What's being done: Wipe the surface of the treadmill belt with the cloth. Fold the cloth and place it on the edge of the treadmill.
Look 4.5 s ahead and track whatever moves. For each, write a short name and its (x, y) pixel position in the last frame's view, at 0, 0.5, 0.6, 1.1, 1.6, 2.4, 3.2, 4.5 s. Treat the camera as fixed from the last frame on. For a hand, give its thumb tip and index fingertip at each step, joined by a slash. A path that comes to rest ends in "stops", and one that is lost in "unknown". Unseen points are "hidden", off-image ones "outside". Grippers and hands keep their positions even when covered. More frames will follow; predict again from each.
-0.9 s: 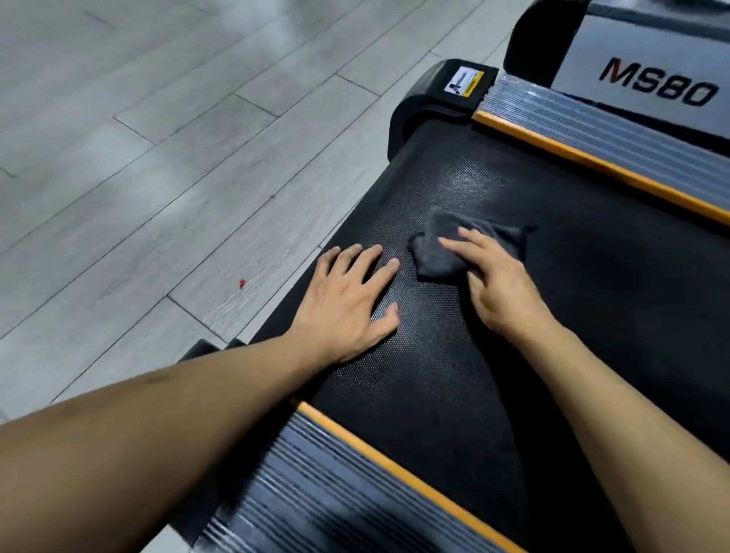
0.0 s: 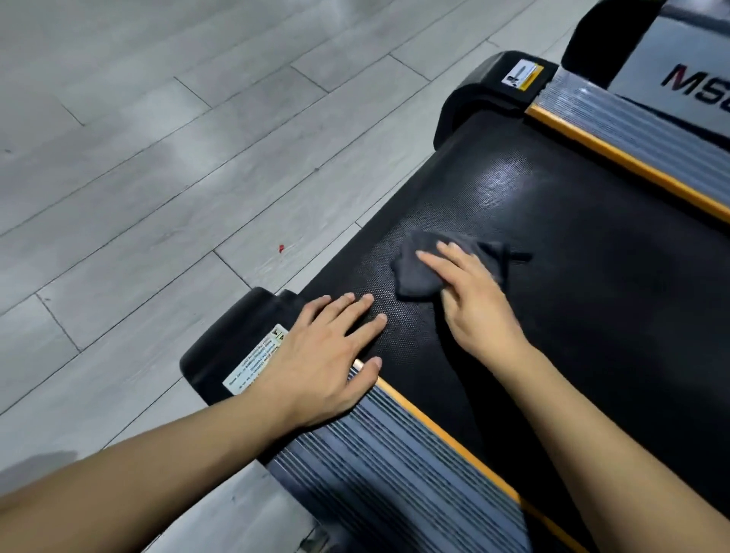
dark gray cloth: (445, 265) (415, 325) (403, 318) (327, 258) (379, 206) (440, 184) (509, 400) (482, 511)
left hand: (378, 359)/(380, 319) (306, 305)/(306, 306) (309, 309)/(310, 308) (347, 311)/(335, 320) (402, 288)/(393, 272) (393, 268)/(398, 263) (460, 404)/(476, 370) (437, 510)/(409, 499)
right hand: (447, 290)/(425, 259) (428, 363)/(393, 334) (409, 347)/(376, 321) (351, 255)/(318, 258) (400, 210)/(371, 205) (447, 212)/(429, 181) (512, 444)/(462, 412) (552, 498)/(552, 427)

